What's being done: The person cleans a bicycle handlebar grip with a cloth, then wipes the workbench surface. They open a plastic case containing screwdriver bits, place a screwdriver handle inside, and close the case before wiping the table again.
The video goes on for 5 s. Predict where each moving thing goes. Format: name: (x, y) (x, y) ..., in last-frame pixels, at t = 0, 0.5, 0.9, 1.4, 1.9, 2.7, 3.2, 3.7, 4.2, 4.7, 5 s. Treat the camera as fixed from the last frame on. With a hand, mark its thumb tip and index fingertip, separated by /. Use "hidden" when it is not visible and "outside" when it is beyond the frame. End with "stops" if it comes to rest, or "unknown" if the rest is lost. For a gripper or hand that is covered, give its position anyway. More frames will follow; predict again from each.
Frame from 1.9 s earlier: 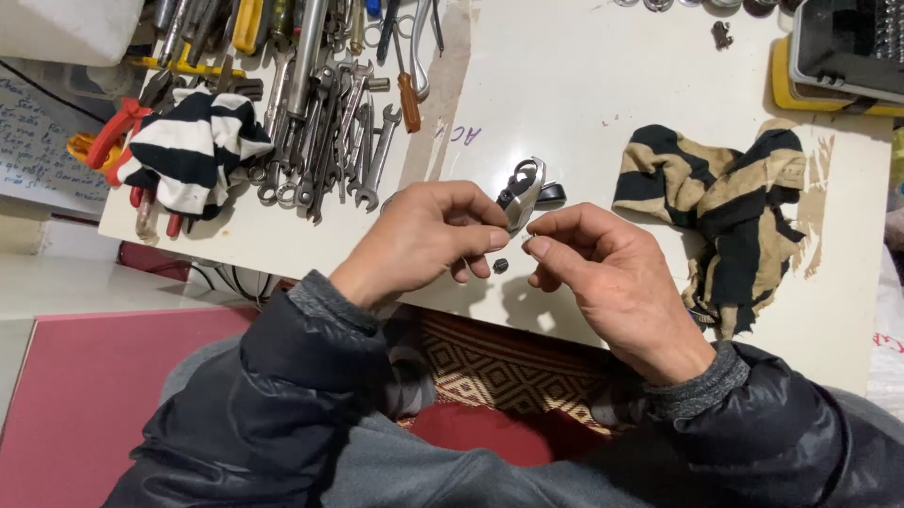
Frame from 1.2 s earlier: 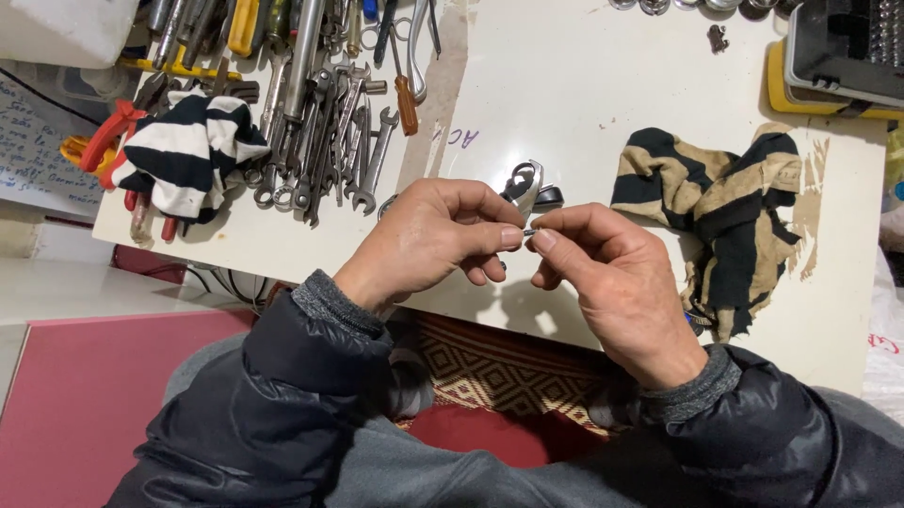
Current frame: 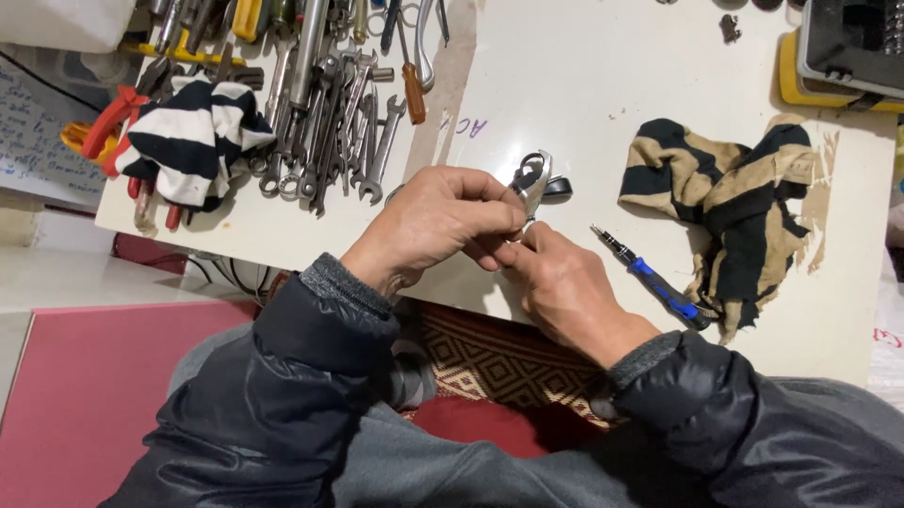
silver and black bicycle gear shifter: (535, 181) (535, 181) (535, 181) (535, 181) (535, 181) (535, 181) (535, 181) (535, 181) (526, 185) (530, 174) (534, 142)
small black adjuster knob: hidden (536, 232) (555, 210) (547, 214) (551, 205) (550, 205) (554, 201) (549, 213) (575, 204) (590, 200) (584, 205)
left hand: (514, 222)/(516, 219) (515, 212)/(515, 208) (522, 221)/(524, 214) (527, 219)/(530, 212) (538, 216)/(537, 192) (535, 211)/(534, 189) (538, 211)/(551, 192) (537, 201)/(549, 210) (520, 215)/(503, 171) (530, 194)/(520, 151) (521, 132)/(531, 102)
right hand: (508, 265)/(504, 259) (541, 243)/(527, 214) (569, 216)/(553, 192) (554, 220)/(547, 195) (564, 209)/(555, 188) (557, 213)/(553, 192) (546, 237)/(554, 187) (548, 236)/(550, 208) (571, 224)/(580, 208) (590, 220)/(598, 201) (580, 226)/(584, 208)

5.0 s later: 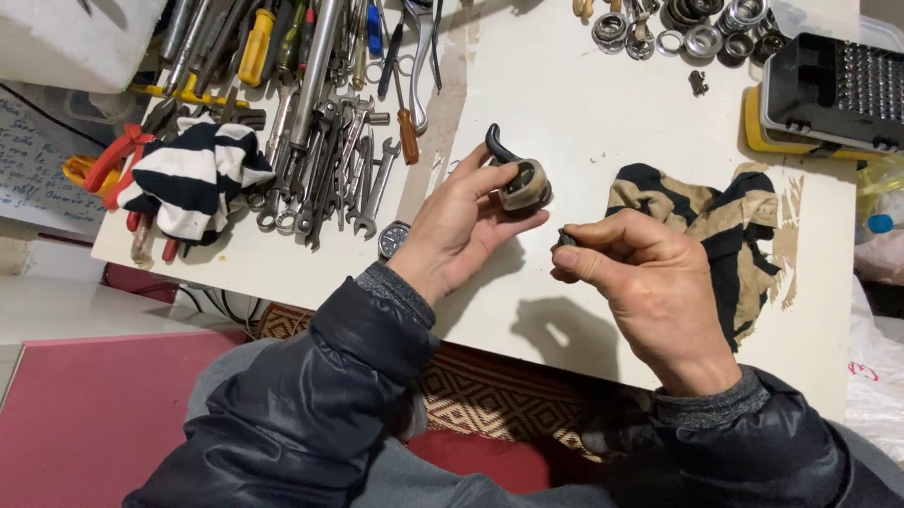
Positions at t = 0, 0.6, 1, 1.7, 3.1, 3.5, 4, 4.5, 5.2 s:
silver and black bicycle gear shifter: (520, 181) (546, 187) (554, 186) (555, 179) (571, 201) stops
small black adjuster knob: (566, 238) (569, 236) (574, 235) (585, 220) (613, 215) stops
left hand: (508, 171)/(518, 144) (526, 185)/(543, 181) (531, 185)/(547, 185) (532, 189)/(527, 180) (567, 237)/(564, 172) (572, 237)/(575, 172) (568, 231)/(571, 176) (569, 234)/(571, 173) (570, 232)/(571, 167)
right hand: (564, 258)/(567, 241) (567, 256)/(568, 230) (566, 258)/(573, 228) (588, 242)/(599, 221) (631, 213)/(615, 224) (640, 186)/(615, 240) (635, 200)/(624, 208) (635, 195)/(613, 246) (635, 207)/(604, 190)

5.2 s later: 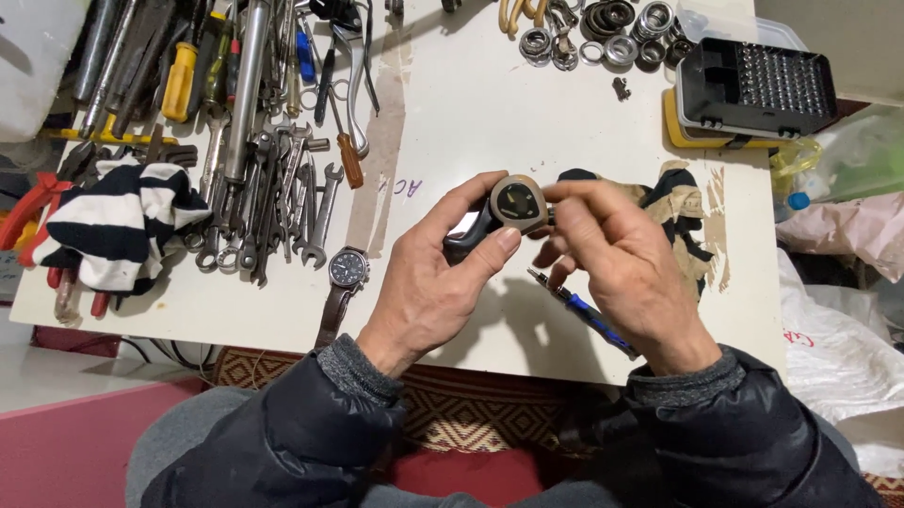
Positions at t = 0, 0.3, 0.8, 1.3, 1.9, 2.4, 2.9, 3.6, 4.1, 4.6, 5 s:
left hand: (507, 241)/(503, 178) (516, 249)/(511, 184) (513, 248)/(508, 183) (513, 242)/(505, 175) (509, 242)/(502, 173) (502, 242)/(497, 179) (503, 246)/(498, 181) (500, 246)/(499, 180) (501, 245)/(500, 179) (502, 247)/(499, 183) (479, 211)/(509, 183)
right hand: (567, 210)/(538, 196) (570, 194)/(555, 249) (568, 196)/(555, 251) (583, 190)/(538, 228) (569, 214)/(539, 198) (585, 198)/(546, 206) (572, 207)/(543, 236) (552, 238)/(533, 216) (559, 228)/(534, 199) (550, 229)/(527, 232) (558, 219)/(534, 213)

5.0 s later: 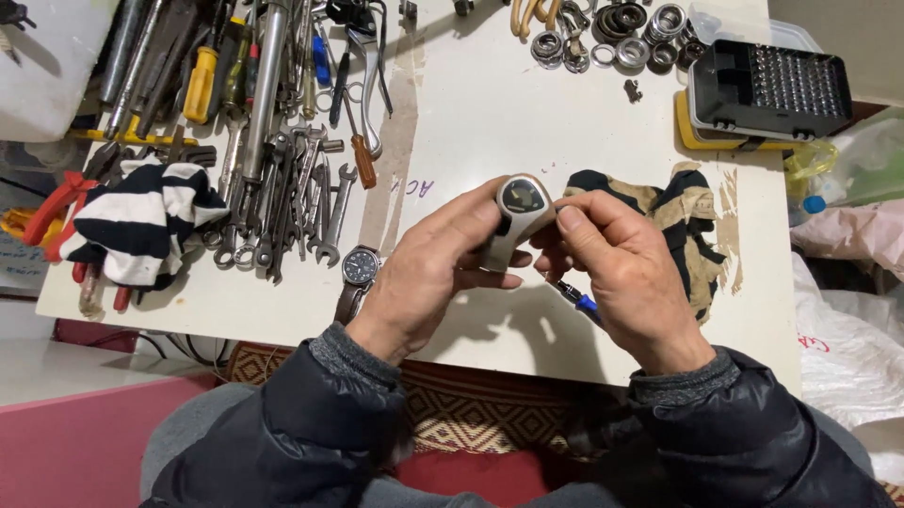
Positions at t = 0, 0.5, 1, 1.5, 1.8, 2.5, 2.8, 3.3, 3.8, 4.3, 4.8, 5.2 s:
silver and black bicycle gear shifter: (518, 214) (525, 214) (533, 216) (525, 202) (529, 205) (484, 58) (469, 30) (442, 46) (528, 202) (508, 206) (512, 205) (515, 205)
small black adjuster knob: hidden hidden hidden hidden hidden hidden hidden hidden (543, 154) (547, 179) hidden hidden
tan and black striped cloth: (674, 222) (674, 222) (674, 222) (674, 222) (674, 222) (674, 222) (674, 222) (674, 222) (674, 222) (654, 244) (551, 244) (544, 231)
left hand: (488, 211)/(518, 183) (535, 249)/(530, 177) (522, 245)/(526, 184) (516, 234)/(512, 167) (504, 220)/(512, 172) (343, 113)/(372, 100) (309, 121)/(356, 96) (345, 128)/(363, 107) (520, 192)/(522, 162) (457, 160)/(537, 179) (531, 197)/(573, 203) (518, 217)/(551, 212)
right hand: (567, 219)/(543, 214) (526, 286)/(564, 165) (535, 275)/(545, 173) (510, 288)/(539, 168) (525, 272)/(535, 168) (457, 96)/(505, 24) (448, 69)/outside (432, 93)/(453, 7) (556, 287)/(556, 147) (677, 224)/(676, 204) (569, 223)/(555, 191) (562, 216)/(555, 192)

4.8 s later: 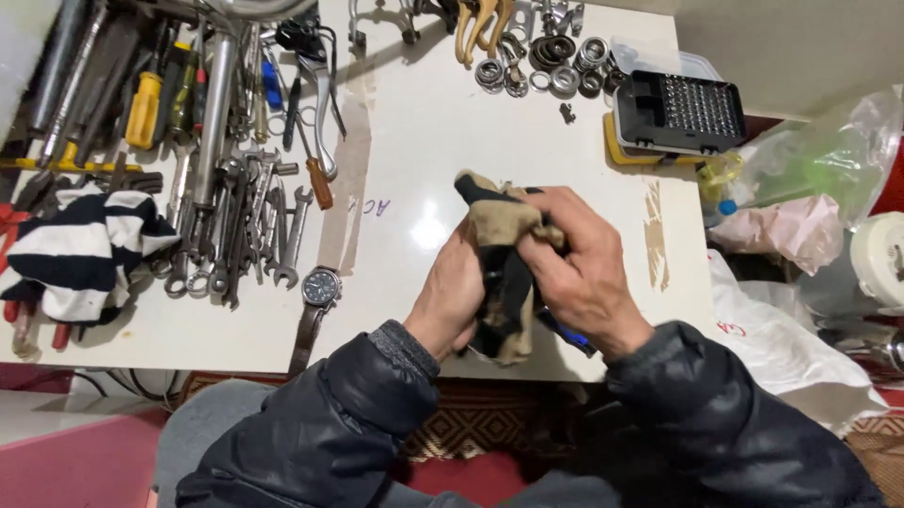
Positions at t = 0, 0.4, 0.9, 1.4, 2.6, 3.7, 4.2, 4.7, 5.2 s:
silver and black bicycle gear shifter: (468, 223) (470, 222) (474, 221) hidden (505, 229) (492, 246) (478, 217) (477, 238) (467, 235)
tan and black striped cloth: (504, 257) (498, 245) (492, 223) (497, 225) (516, 255) (521, 256) (508, 255) (502, 257) (507, 264)
left hand: (484, 215)/(522, 218) (474, 233)/(503, 227) (470, 231)/(463, 186) (464, 221)/(463, 182) (467, 212)/(493, 233) (466, 221)/(489, 214) (445, 212)/(468, 187) (457, 213)/(476, 194) (426, 205)/(469, 209)
right hand: (519, 237)/(506, 209) (512, 231)/(505, 209) (503, 233)/(485, 188) (497, 218)/(492, 204) (531, 210)/(531, 193) (519, 213)/(520, 199) (493, 277)/(497, 190) (479, 295)/(486, 199) (518, 220)/(501, 194)

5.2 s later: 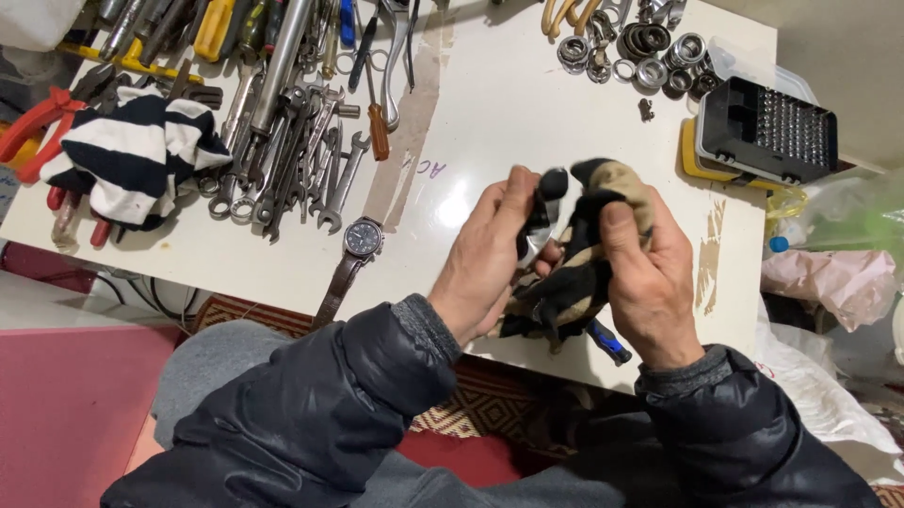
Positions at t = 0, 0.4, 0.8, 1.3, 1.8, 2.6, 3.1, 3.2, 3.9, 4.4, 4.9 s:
silver and black bicycle gear shifter: (544, 214) (555, 195) (558, 206) (545, 196) (540, 193) (551, 208) (550, 220) (560, 221) (564, 221) (536, 213) (487, 169)
tan and black striped cloth: (583, 254) (565, 265) (559, 288) (572, 279) (576, 271) (601, 259) (582, 268) (594, 254) (602, 263) (633, 258) (809, 269)
left hand: (514, 173)/(547, 188) (519, 176)/(532, 176) (540, 193)/(532, 177) (525, 171)/(506, 168) (515, 157)/(523, 147) (564, 209)/(563, 165) (548, 265)/(557, 174) (564, 255)/(559, 171) (580, 253)/(564, 170) (562, 239)/(540, 184) (500, 177)/(469, 150)
right hand: (610, 210)/(591, 178) (564, 250)/(566, 213) (567, 242)/(555, 207) (555, 245)/(567, 212) (583, 236)/(585, 205) (619, 222)/(623, 177) (581, 251)/(568, 202) (601, 215)/(584, 197) (616, 191)/(593, 210) (682, 192)/(671, 180) outside

